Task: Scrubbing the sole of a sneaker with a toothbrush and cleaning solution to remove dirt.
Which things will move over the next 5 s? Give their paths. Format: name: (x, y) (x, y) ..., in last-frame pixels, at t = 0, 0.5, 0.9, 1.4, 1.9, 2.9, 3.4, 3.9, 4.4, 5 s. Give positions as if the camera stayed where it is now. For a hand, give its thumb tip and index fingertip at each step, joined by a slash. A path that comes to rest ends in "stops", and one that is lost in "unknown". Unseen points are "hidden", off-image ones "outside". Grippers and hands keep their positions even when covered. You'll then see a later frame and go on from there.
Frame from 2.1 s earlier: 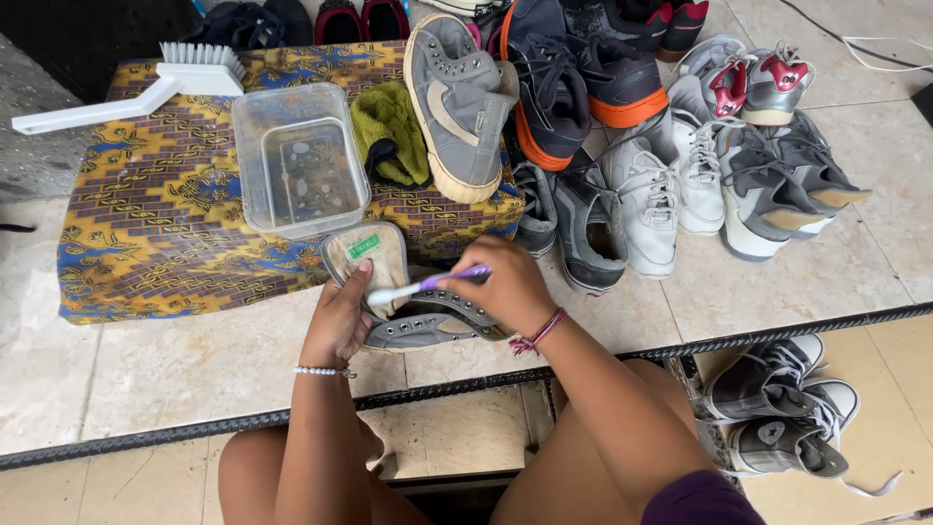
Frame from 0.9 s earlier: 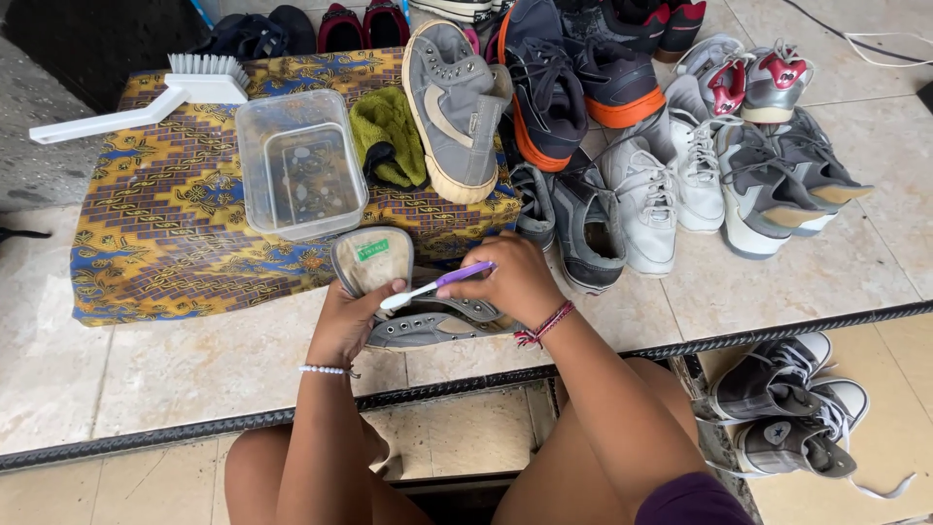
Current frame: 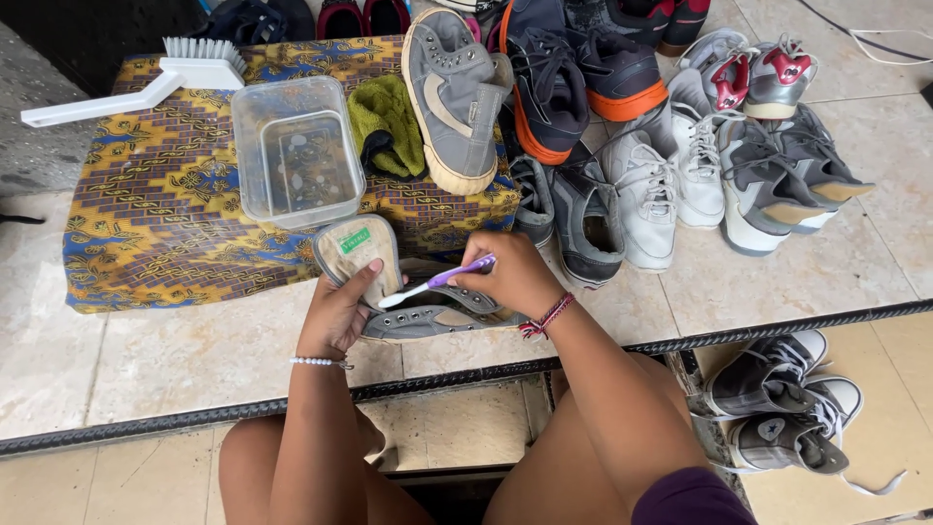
purple and white toothbrush: (437, 280) (440, 254) (437, 268) (440, 262) (436, 263) (434, 264) (436, 272) (433, 275) (429, 277) (433, 259)
left hand: (381, 259)/(380, 242) (373, 265)/(375, 247) (359, 281)/(363, 269) (376, 261)/(377, 246) (369, 258)/(376, 247) (366, 263)/(375, 246) (372, 269)/(372, 248) (370, 259)/(375, 253) (365, 257)/(372, 253) (378, 261)/(388, 252)
right hand: (454, 280)/(464, 268) (461, 259)/(471, 255) (457, 273)/(465, 266) (459, 265)/(467, 259) (457, 264)/(465, 259) (454, 271)/(466, 260) (453, 275)/(464, 267) (447, 279)/(461, 271) (445, 280)/(458, 274) (451, 264)/(463, 262)

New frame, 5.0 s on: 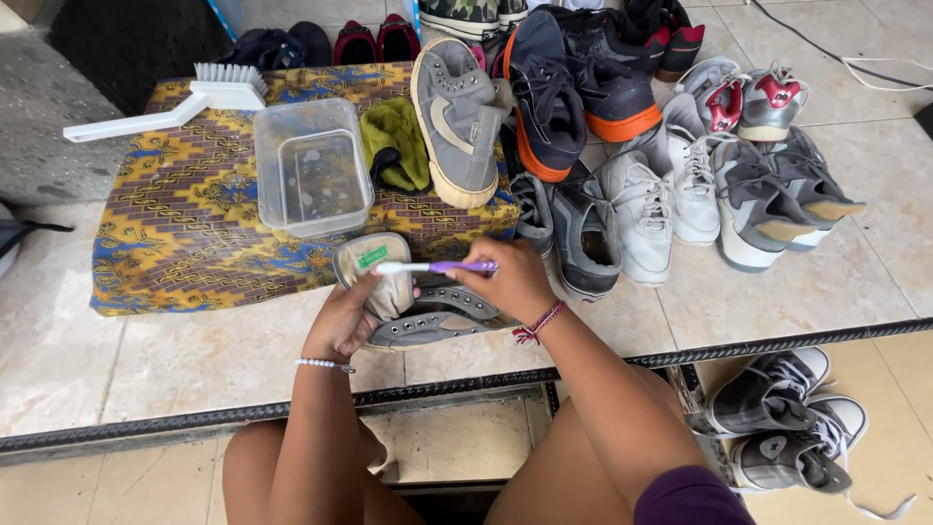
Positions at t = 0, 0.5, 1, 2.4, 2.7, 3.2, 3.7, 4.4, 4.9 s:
purple and white toothbrush: (436, 267) (430, 272) (425, 275) (425, 282) (436, 261) (430, 274) (438, 257) (448, 257) (442, 268)
left hand: (384, 269)/(394, 262) (407, 296)/(406, 265) (398, 300)/(398, 274) (401, 299)/(404, 266) (399, 297)/(401, 263) (387, 287)/(390, 260) (365, 248)/(395, 246) (363, 246)/(397, 246) (372, 245)/(405, 244)
right hand: (453, 272)/(464, 271) (445, 279)/(461, 277) (443, 285)/(455, 280) (444, 290)/(452, 281) (455, 273)/(463, 269) (452, 285)/(459, 277) (457, 271)/(465, 266) (467, 272)/(475, 266) (460, 282)/(469, 275)

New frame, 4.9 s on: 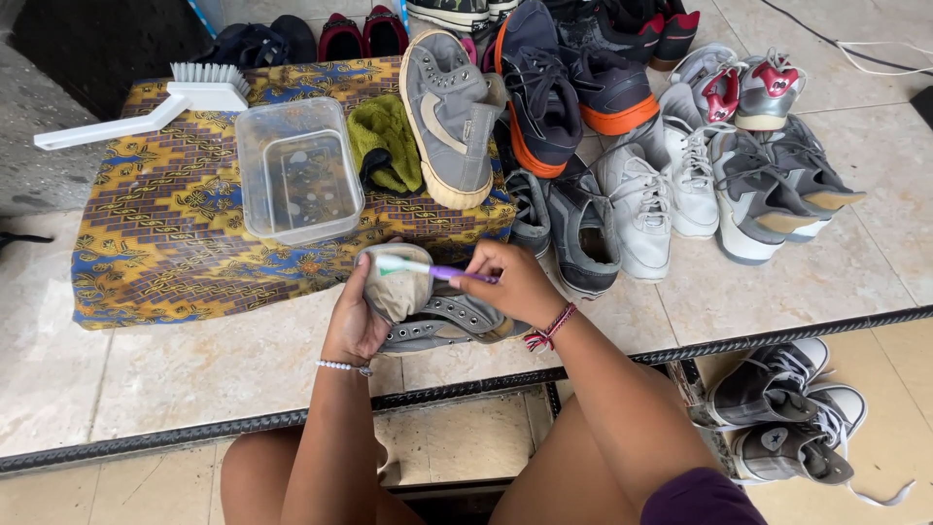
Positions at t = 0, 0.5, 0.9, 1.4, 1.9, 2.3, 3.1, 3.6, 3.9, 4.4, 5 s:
purple and white toothbrush: (437, 271) (435, 266) (432, 270) (426, 289) (428, 285) (427, 284) (421, 275) (424, 272) (426, 267) (425, 267) (411, 280)
grey laceless canvas sneaker: (437, 311) (433, 313) (432, 316) (431, 316) (431, 314) (429, 313) (427, 314) (430, 313) (430, 312) (423, 315) (417, 313)
left hand: (364, 249)/(398, 247) (359, 259)/(386, 248) (360, 253)/(393, 248) (356, 252)/(391, 245) (362, 254)/(394, 253) (366, 256)/(385, 253) (358, 253)/(389, 254) (361, 258)/(385, 256) (362, 255)/(387, 253) (346, 255)/(380, 252) (344, 255)/(379, 252)
right hand: (457, 286)/(465, 278) (454, 282)/(435, 265) (455, 281)/(427, 264) (450, 296)/(428, 284) (451, 295)/(429, 281) (450, 291)/(430, 278) (439, 285)/(428, 277) (445, 284)/(441, 279) (446, 283)/(444, 274) (444, 281)/(442, 274) (433, 291)/(427, 290)

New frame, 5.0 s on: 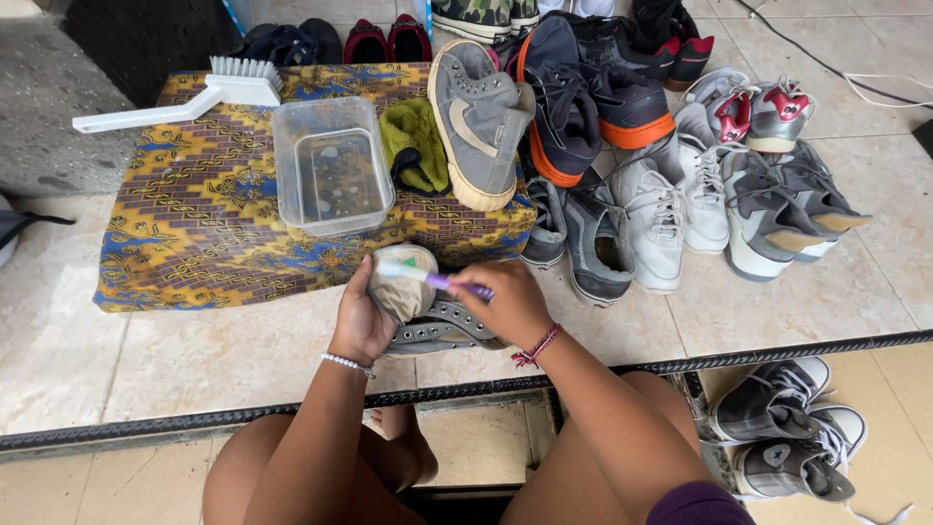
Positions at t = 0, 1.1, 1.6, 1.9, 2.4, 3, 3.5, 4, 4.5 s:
purple and white toothbrush: (436, 280) (431, 291) (437, 275) (436, 278) (436, 274) (405, 229) (359, 199) (385, 202) (452, 260)
left hand: (369, 254)/(402, 253) (363, 250)/(404, 248) (358, 254)/(399, 251) (372, 256)/(400, 255) (380, 256)/(389, 256) (372, 252)/(396, 250) (374, 252)/(397, 249) (350, 250)/(394, 239) (323, 242)/(397, 240)
right hand: (457, 292)/(451, 290) (454, 301)/(449, 297) (457, 286)/(454, 280) (456, 288)/(449, 280) (454, 287)/(448, 276) (442, 244)/(425, 232) (404, 215)/(379, 206) (444, 225)/(416, 207) (484, 273)/(469, 256)

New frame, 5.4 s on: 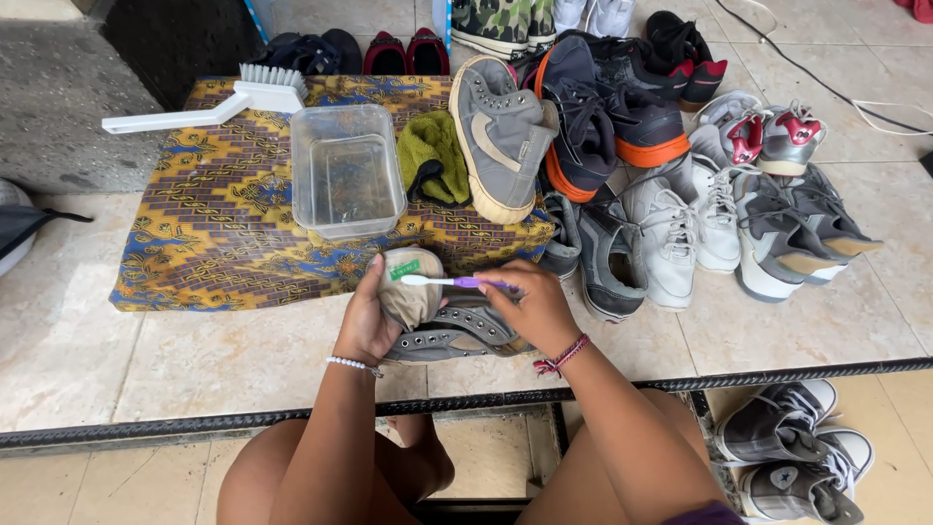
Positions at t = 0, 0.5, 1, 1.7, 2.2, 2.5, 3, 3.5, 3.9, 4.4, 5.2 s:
purple and white toothbrush: (458, 281) (454, 298) (450, 311) (461, 292) (469, 280) (473, 272) (456, 292) (469, 279) (471, 283) (451, 294) (453, 290)
left hand: (383, 254)/(418, 246) (414, 272)/(425, 263) (407, 271)/(414, 266) (404, 268)/(420, 261) (387, 263)/(415, 262) (389, 259)/(418, 261) (395, 261)/(422, 263) (391, 263)/(417, 265) (395, 260)/(427, 267) (397, 266)/(418, 271) (369, 257)/(423, 260)
right hand: (488, 289)/(476, 277) (475, 303)/(472, 290) (470, 312)/(470, 303) (479, 294)/(487, 289) (483, 287)/(494, 280) (491, 278)/(504, 271) (475, 293)/(483, 287) (490, 285)/(499, 276) (493, 283)/(504, 275) (470, 296)/(480, 292) (474, 295)/(483, 289)

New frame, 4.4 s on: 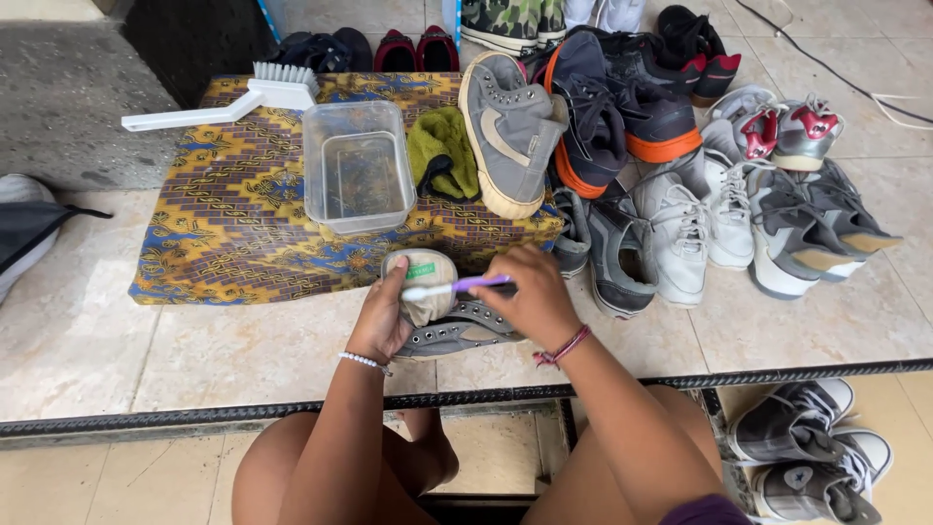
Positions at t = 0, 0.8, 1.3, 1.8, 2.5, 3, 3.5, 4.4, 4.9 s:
purple and white toothbrush: (458, 286) (460, 282) (461, 273) (453, 295) (455, 281) (447, 305) (446, 297) (444, 287) (490, 251)
left hand: (404, 259)/(425, 264) (376, 249)/(430, 252) (381, 251)/(434, 255) (386, 249)/(436, 255) (392, 252)/(429, 252) (392, 258)/(431, 243) (390, 262)/(426, 257) (390, 252)/(425, 252) (397, 266)/(409, 238)
right hand: (477, 288)/(487, 284) (481, 287)/(489, 281) (482, 276)/(495, 269) (475, 298)/(485, 289) (475, 284)/(484, 281) (465, 309)/(474, 300) (466, 300)/(475, 292) (467, 292)/(477, 285) (500, 260)/(516, 257)

